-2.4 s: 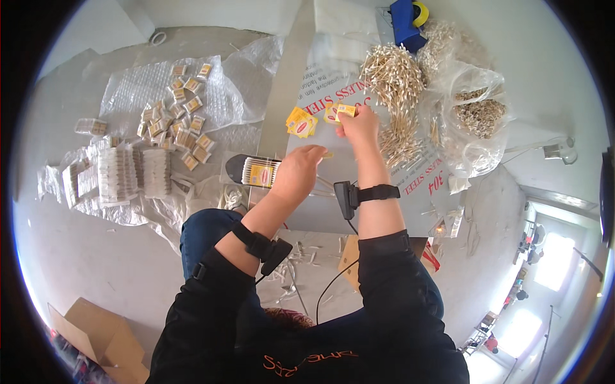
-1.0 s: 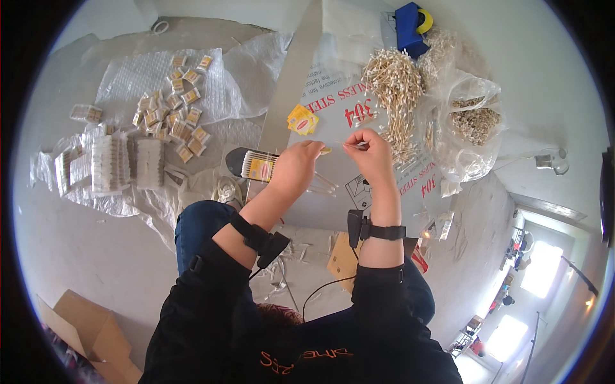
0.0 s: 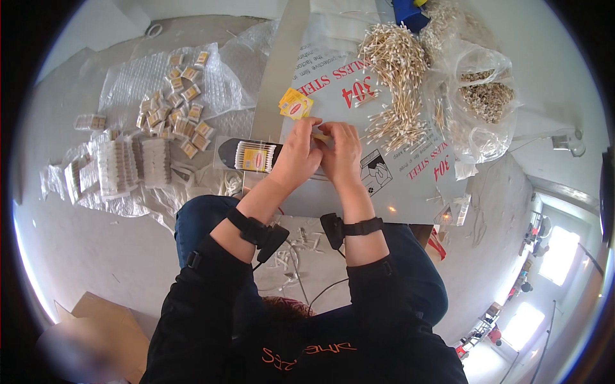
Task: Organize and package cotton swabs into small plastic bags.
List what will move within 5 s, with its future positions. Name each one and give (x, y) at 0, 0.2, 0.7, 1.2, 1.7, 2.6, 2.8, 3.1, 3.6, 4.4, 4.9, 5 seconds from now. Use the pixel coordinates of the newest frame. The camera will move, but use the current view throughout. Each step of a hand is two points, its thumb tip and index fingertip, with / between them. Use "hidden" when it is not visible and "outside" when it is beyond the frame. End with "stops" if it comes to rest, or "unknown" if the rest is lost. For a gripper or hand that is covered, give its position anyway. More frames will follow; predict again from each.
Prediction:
stack of yellow label cards: (321, 137) (321, 137) (323, 133) (316, 120) (251, 91) (303, 114) (323, 127) (326, 130) (328, 130) (322, 126) (340, 121) (343, 122)
loose yellow label cards: (295, 103) (295, 103) (295, 103) (295, 103) (295, 105) (327, 136) (331, 131) hidden hidden hidden hidden hidden
left hand: (314, 143)/(318, 124) (319, 137)/(321, 117) (320, 134)/(319, 111) (312, 126)/(309, 118) (244, 93)/(250, 90) (298, 115)/(298, 113) (311, 126)/(309, 120) (312, 130)/(314, 118) (324, 131)/(323, 111) (317, 133)/(314, 112) (297, 120)/(303, 94) (303, 118)/(308, 94)
right hand: (321, 141)/(323, 131) (315, 136)/(320, 126) (318, 136)/(323, 125) (315, 127)/(319, 115) (297, 115)/(308, 94) (320, 142)/(329, 138) (321, 138)/(330, 130) (322, 137)/(329, 129) (317, 133)/(327, 119) (313, 133)/(320, 120) (330, 123)/(332, 116) (332, 122)/(333, 115)

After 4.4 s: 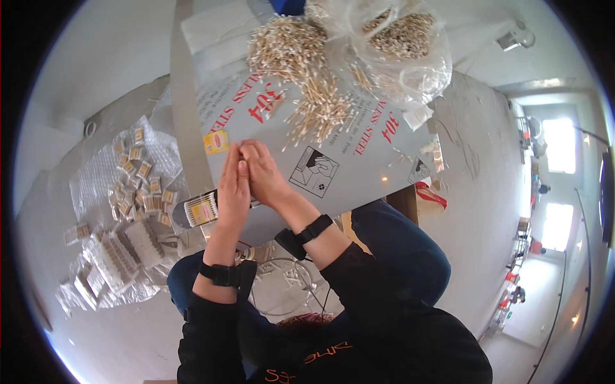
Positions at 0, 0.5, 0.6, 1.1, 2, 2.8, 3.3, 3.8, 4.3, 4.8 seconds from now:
stack of yellow label cards: (241, 156) (259, 142) (262, 141) (264, 138) hidden (240, 155) (204, 39) (208, 32) stops
stack of small clear plastic bags: (223, 54) (223, 54) (223, 54) (223, 54) (223, 54) (223, 54) (223, 54) (223, 54) (226, 59) (228, 66)
left hand: (243, 163)/(235, 145) (227, 158)/(219, 133) (230, 154)/(222, 132) (215, 155)/(208, 140) (248, 153)/(248, 138) (235, 161)/(229, 153) (199, 41)/(197, 44) (201, 29)/(195, 26) (227, 75)/(228, 60) (230, 73)/(228, 53)
right hand: (242, 163)/(242, 150) (254, 146)/(254, 138) (255, 145)/(254, 137) (254, 143)/(254, 136) (248, 161)/(245, 150) (242, 162)/(243, 141) (256, 158)/(255, 145) (252, 160)/(250, 151) stops

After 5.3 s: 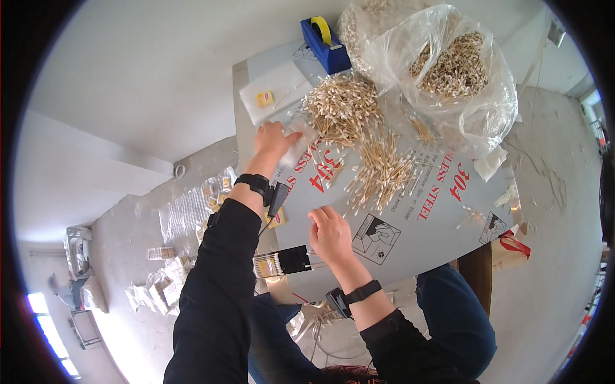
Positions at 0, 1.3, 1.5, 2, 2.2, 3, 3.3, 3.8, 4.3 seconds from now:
stack of small clear plastic bags: (296, 140) (273, 151) (273, 151) (274, 151) (274, 150) (281, 151) (280, 154) (254, 150) (292, 201)
left hand: (299, 137)/(279, 129) (282, 181)/(262, 178) (287, 195)/(271, 195) (256, 150)/(253, 146) (257, 144)/(257, 136) (275, 158)/(263, 137) (274, 164)/(263, 148) (249, 162)/(243, 149) (278, 209)/(268, 198)
right hand: (316, 224)/(313, 218) (316, 224)/(313, 218) (314, 222)/(310, 217) (313, 224)/(310, 219) (312, 225)/(311, 219) (313, 225)/(311, 220) (313, 225)/(311, 219) (303, 208)/(298, 196) (312, 196)/(312, 164)

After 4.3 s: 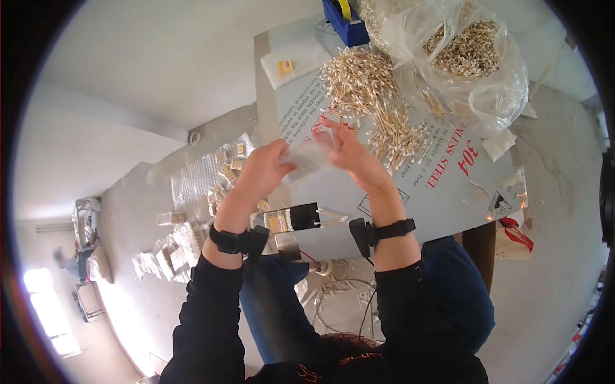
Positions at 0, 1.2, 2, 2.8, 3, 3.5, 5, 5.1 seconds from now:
stack of small clear plastic bags: (307, 156) (328, 181) (329, 177) (335, 180) (337, 181) (332, 177) (326, 183) (326, 183)
left hand: (292, 166)/(284, 155) (320, 186)/(322, 163) (323, 189)/(309, 164) (330, 189)/(321, 171) (328, 189)/(321, 173) (329, 190)/(322, 174) (314, 195)/(313, 178) (315, 195)/(314, 179)
right hand: (326, 153)/(327, 125) (331, 193)/(328, 164) (343, 186)/(345, 158) (352, 192)/(345, 168) (357, 190)/(357, 172) (340, 180)/(342, 159) (339, 187)/(339, 171) (338, 187)/(339, 172)

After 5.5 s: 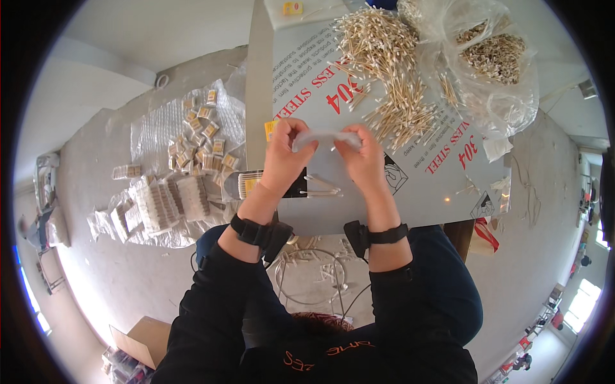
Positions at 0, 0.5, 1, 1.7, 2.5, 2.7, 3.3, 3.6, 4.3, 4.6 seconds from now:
stack of small clear plastic bags: (326, 138) (323, 122) (368, 119) (321, 121) (317, 125) (323, 124) (333, 135) (333, 141) (298, 110) (271, 73)
left hand: (312, 145)/(305, 129) (307, 121)/(313, 120) (270, 107)/(290, 104) (312, 125)/(320, 120) (310, 131)/(317, 117) (310, 129)/(318, 115) (317, 146)/(322, 133) (319, 152)/(322, 136) (286, 102)/(284, 92) (273, 64)/(279, 57)
right hand: (338, 145)/(342, 132) (331, 133)/(343, 122) (361, 134)/(365, 110) (329, 134)/(334, 119) (332, 133)/(339, 123) (331, 131)/(341, 118) (339, 142)/(348, 123) (339, 146)/(347, 131) (333, 139)/(339, 130) (329, 140)/(329, 132)

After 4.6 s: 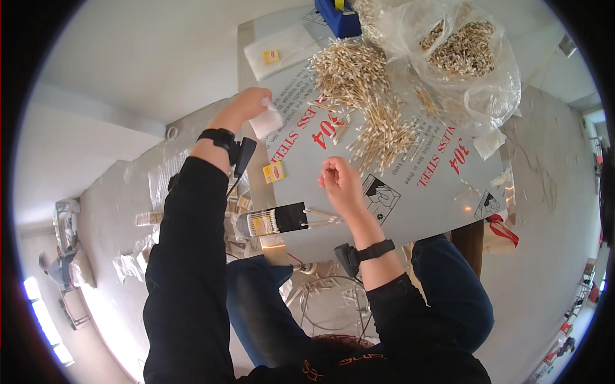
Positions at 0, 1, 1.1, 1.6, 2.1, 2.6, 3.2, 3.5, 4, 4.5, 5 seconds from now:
left hand: (267, 110)/(272, 103) (266, 159)/(258, 136) (261, 188)/(256, 167) (320, 223)/(313, 202) (326, 216)/(314, 192) (328, 219)/(320, 196) (326, 214)/(320, 191) (326, 215)/(321, 193) (326, 215)/(317, 192) (329, 215)/(318, 192) (320, 215)/(315, 196)
right hand: (326, 173)/(324, 166) (327, 171)/(325, 167) (327, 168)/(326, 164) (342, 212)/(344, 200) (340, 212)/(340, 201) (339, 212)/(338, 202) (340, 203)/(340, 203) (338, 202)/(338, 201) (348, 201)/(348, 196) (349, 200)/(350, 196) (345, 202)/(346, 197)

